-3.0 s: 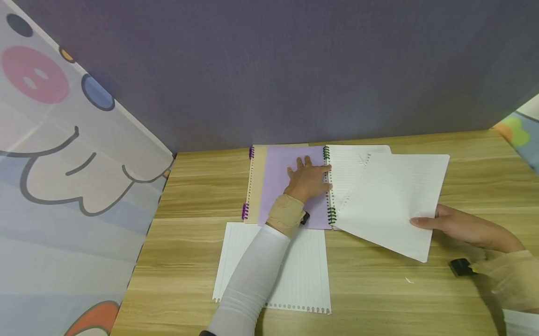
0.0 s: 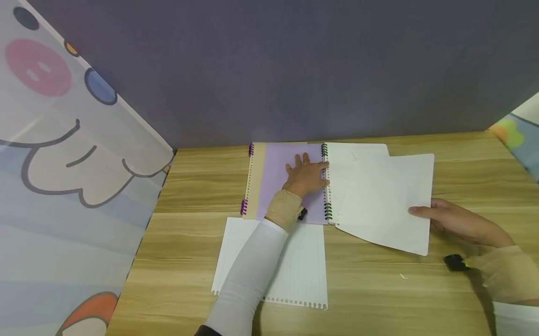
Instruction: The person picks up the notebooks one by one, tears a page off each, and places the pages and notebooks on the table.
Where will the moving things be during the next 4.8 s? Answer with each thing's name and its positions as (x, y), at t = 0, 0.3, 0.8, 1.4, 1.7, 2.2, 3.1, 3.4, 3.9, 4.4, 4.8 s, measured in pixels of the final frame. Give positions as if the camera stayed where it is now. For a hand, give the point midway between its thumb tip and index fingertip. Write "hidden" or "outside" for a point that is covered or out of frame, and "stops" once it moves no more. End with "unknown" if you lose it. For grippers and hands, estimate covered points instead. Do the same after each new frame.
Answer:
white lined notebook page: (387, 199) (388, 198) (401, 192) (397, 203) (376, 216) (350, 269) (349, 277) stops
right hand: (414, 217) (418, 213) (444, 187) (436, 191) (421, 207) (367, 235) (362, 243) (364, 242) (365, 240) (365, 239) (359, 230)

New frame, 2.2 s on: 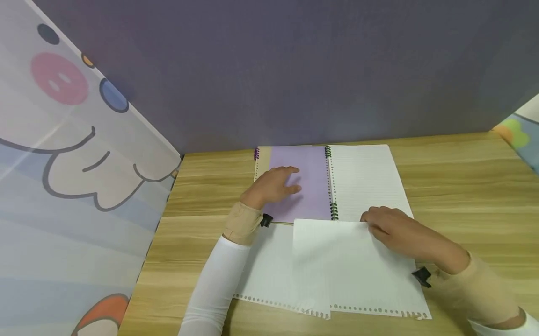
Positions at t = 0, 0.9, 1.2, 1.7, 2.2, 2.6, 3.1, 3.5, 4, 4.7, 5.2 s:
purple spiral notebook: (331, 183) (331, 183) (331, 183) (331, 183) (331, 183) (331, 183) (331, 183) (331, 182) (333, 182) (343, 180) (352, 180)
left hand: (301, 180) (318, 200) (324, 205) (329, 210) (330, 215) (328, 218) (327, 218) (326, 210) (307, 194) (298, 166) (318, 161)
right hand: (372, 232) (368, 241) (369, 240) (371, 238) (370, 237) (365, 228) (363, 223) stops

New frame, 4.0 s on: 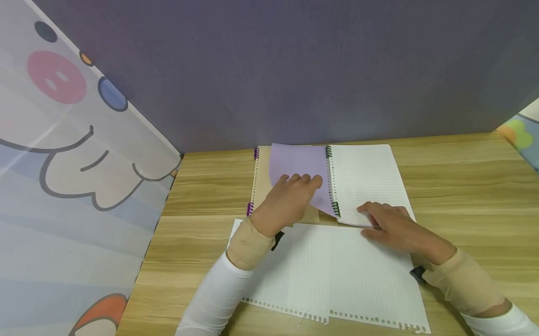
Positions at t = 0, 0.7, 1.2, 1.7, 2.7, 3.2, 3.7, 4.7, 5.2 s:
purple spiral notebook: (334, 183) (343, 181) (352, 181) (362, 182) (364, 179) (369, 177) stops
left hand: (307, 195) (298, 166) (318, 161) (340, 177) (353, 197) (346, 214) (345, 219) (346, 223) (341, 221)
right hand: (365, 225) (365, 225) (365, 225) (365, 224) (365, 224) (367, 225) (364, 222) (382, 240) (387, 234)

